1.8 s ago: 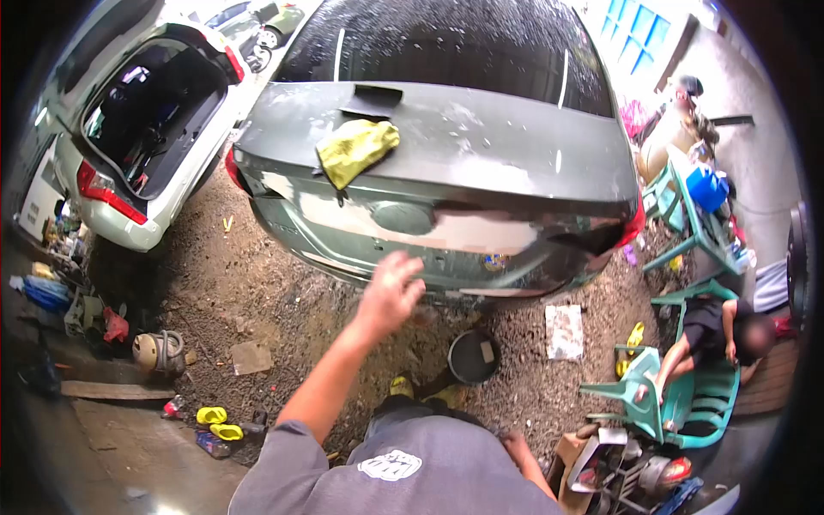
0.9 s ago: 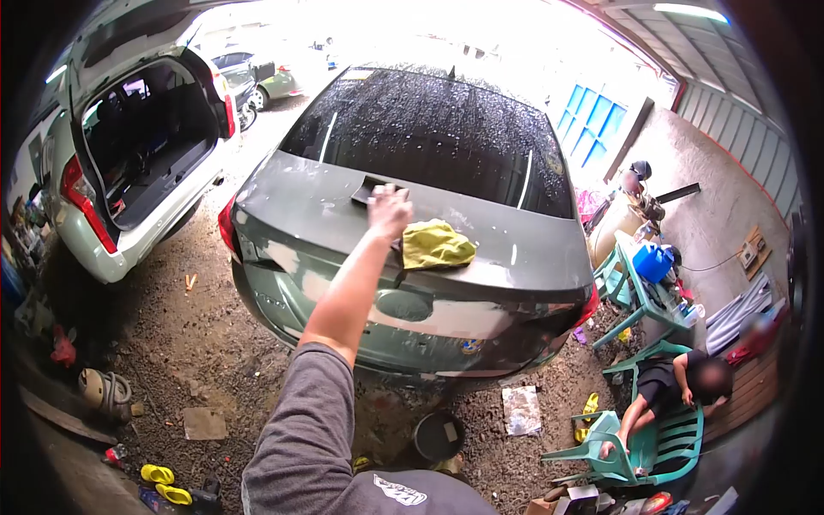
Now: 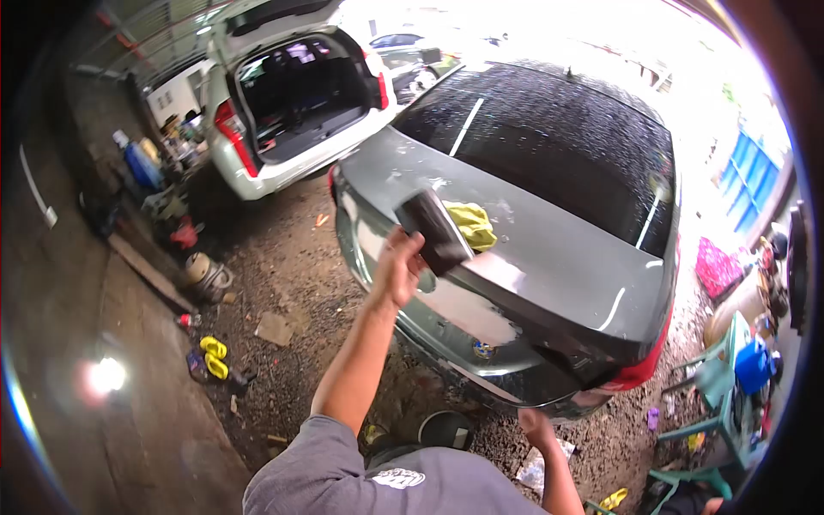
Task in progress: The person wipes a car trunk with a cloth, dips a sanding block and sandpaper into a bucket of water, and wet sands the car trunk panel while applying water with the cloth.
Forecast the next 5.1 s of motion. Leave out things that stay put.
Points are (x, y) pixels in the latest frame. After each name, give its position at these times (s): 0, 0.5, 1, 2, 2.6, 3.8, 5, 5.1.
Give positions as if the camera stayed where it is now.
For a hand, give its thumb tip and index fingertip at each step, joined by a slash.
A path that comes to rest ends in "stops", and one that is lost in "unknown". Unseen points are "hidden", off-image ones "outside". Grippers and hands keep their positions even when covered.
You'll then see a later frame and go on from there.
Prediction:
curled black sandpaper sheet: (434, 232) (429, 387) (382, 385) (397, 415) (415, 440) (432, 429) (370, 411) (375, 405)
left hand: (417, 234)/(420, 220) (406, 390)/(411, 379) (346, 379)/(354, 374) (300, 392)/(306, 393) (334, 412)/(339, 412) (435, 440)/(441, 442) (373, 413)/(376, 415) (376, 407)/(380, 409)
right hand: (522, 418)/(521, 415) (446, 390)/(439, 390) (375, 388)/(379, 388) (390, 425)/(397, 420) (419, 447)/(421, 445) (457, 457)/(456, 442) (576, 391)/(594, 393) (575, 390)/(592, 392)

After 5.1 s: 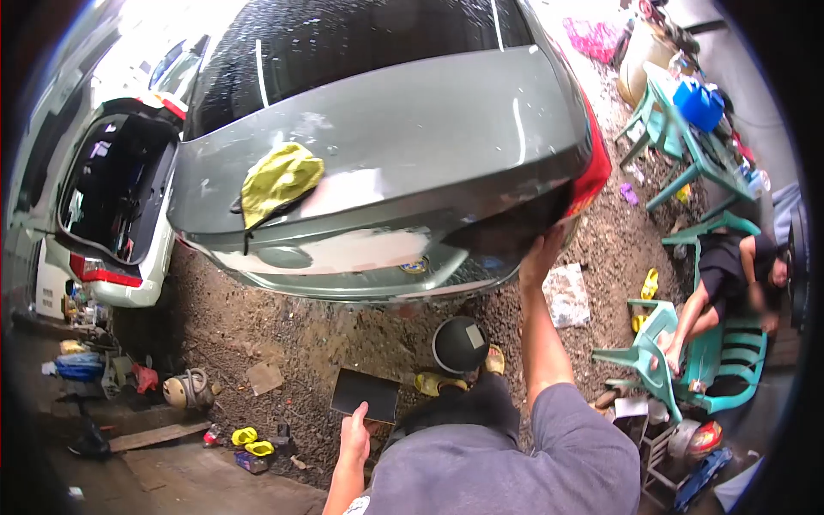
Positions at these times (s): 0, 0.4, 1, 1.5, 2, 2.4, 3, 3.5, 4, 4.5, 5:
yellow cloth with dark trim: (279, 182) (279, 182) (279, 182) (279, 182) (256, 193) (272, 228) (446, 397) (461, 379) (467, 378) stops
curled black sandpaper sheet: (366, 395) (400, 343) (496, 84) (475, 75) (484, 84) stops
folded black sandpaper: hidden hidden hidden hidden hidden hidden hidden hidden hidden (459, 338) (452, 364)
left hand: (364, 404)/(370, 400) (388, 361)/(393, 348) (442, 315)/(439, 298) (431, 357)/(427, 348) (468, 393)/(464, 392) (468, 410)/(474, 410) (437, 392)/(439, 390) (448, 380)/(458, 384) (453, 379)/(460, 380) (456, 371)/(463, 371) (450, 366)/(460, 370)
right hand: (539, 235)/(558, 222) (501, 301)/(504, 285) (524, 87)/(513, 72) (462, 68)/(462, 37) (264, 215)/(244, 168) (263, 238)/(267, 228) (449, 363)/(450, 359) (463, 351)/(465, 341) (467, 349)/(469, 343) (457, 333)/(464, 330) (456, 342)/(463, 334)

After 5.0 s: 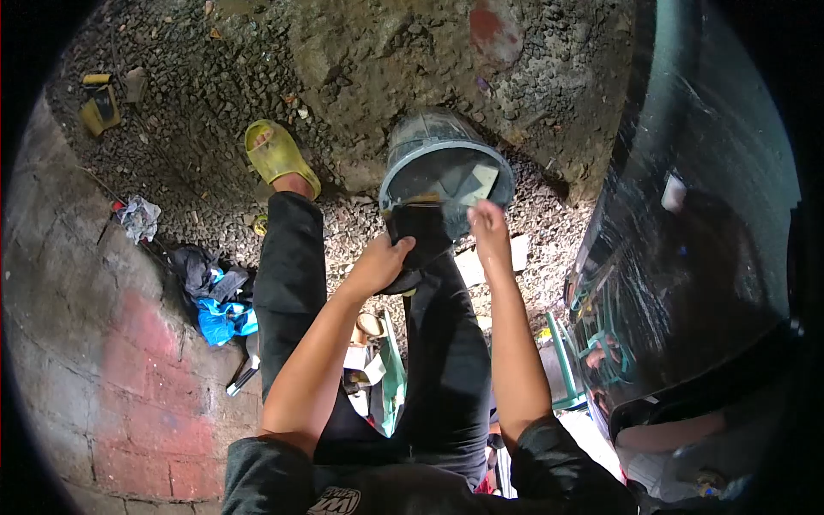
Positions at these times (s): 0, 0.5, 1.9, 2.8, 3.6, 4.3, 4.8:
yellow cloth with dark trim: (404, 283) (418, 209) hidden hidden hidden hidden hidden
left hand: (417, 240)/(405, 249) (424, 169)/(416, 171) unknown
right hand: (467, 210)/(476, 202) (444, 173)/(454, 183) unknown

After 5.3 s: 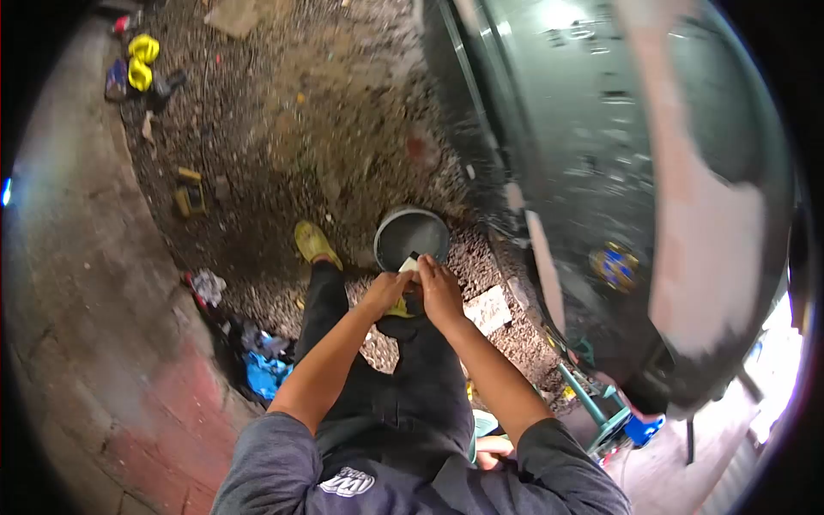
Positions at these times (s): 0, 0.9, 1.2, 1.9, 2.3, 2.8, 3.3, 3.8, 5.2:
yellow cloth with dark trim: (399, 306) (340, 255) (316, 234) hidden hidden hidden hidden hidden hidden
folded black sandpaper: (415, 277) (427, 257) (421, 247) (782, 333) (770, 347) (775, 349) hidden hidden hidden
left hand: (409, 279)/(413, 274) (400, 247)/(401, 246) (311, 212)/(319, 215) unknown
right hand: (422, 276)/(423, 256) (419, 249)/(428, 253) (418, 259)/(432, 243) (765, 355)/(783, 328) (753, 368)/(772, 345) (759, 366)/(781, 343) unknown

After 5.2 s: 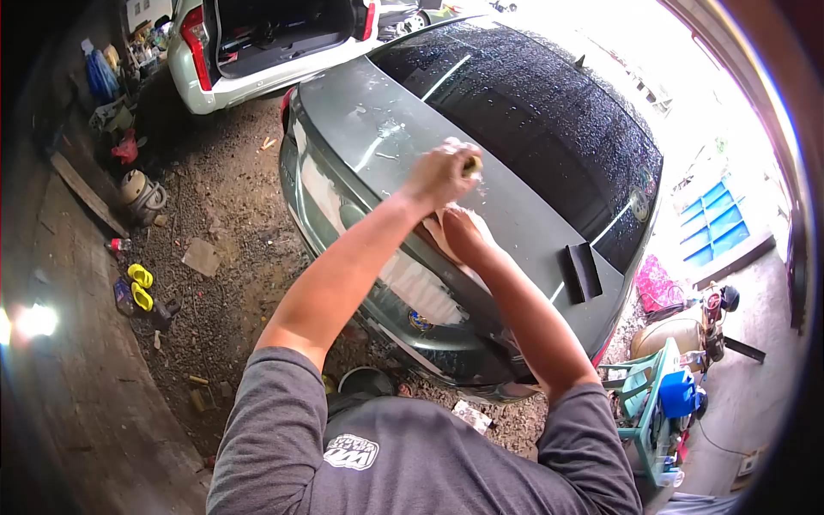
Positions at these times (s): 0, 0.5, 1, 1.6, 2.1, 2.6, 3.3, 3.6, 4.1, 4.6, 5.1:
yellow cloth with dark trim: (469, 165) (408, 169) stops
folded black sandpaper: hidden (447, 243) (432, 214) (443, 241) (419, 211) (439, 241) (436, 239) (424, 210) (441, 240) (451, 247) (437, 185)
left hand: (474, 172)/(475, 155) (411, 177)/(407, 156) stops
right hand: (432, 226)/(440, 220) (441, 244)/(453, 233) (434, 222)/(447, 214) (441, 244)/(455, 237) (423, 224)/(437, 216) (439, 247)/(453, 239) (438, 245)/(448, 237) (427, 218)/(442, 210) (442, 247)/(455, 240) (451, 255)/(464, 247) (442, 199)/(456, 189)

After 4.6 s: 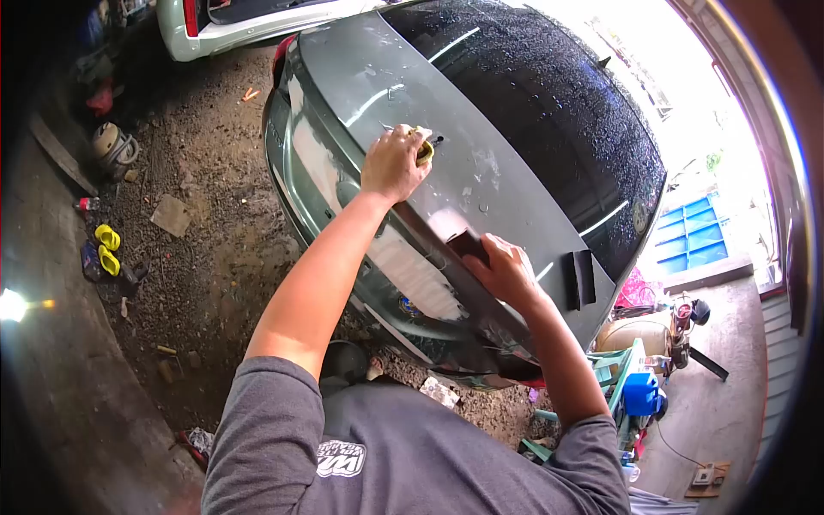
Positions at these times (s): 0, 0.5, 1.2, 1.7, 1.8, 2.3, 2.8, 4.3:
folded black sandpaper: (467, 247) (469, 181) (435, 205) (453, 236) (452, 231) (438, 206) (459, 239) (466, 242)
right hand: (467, 256)/(481, 249) (474, 199)/(489, 189) (439, 217)/(453, 211) (453, 247)/(467, 237) (451, 238)/(464, 228) (441, 219)/(456, 214) (458, 246)/(473, 240) (466, 253)/(480, 245)

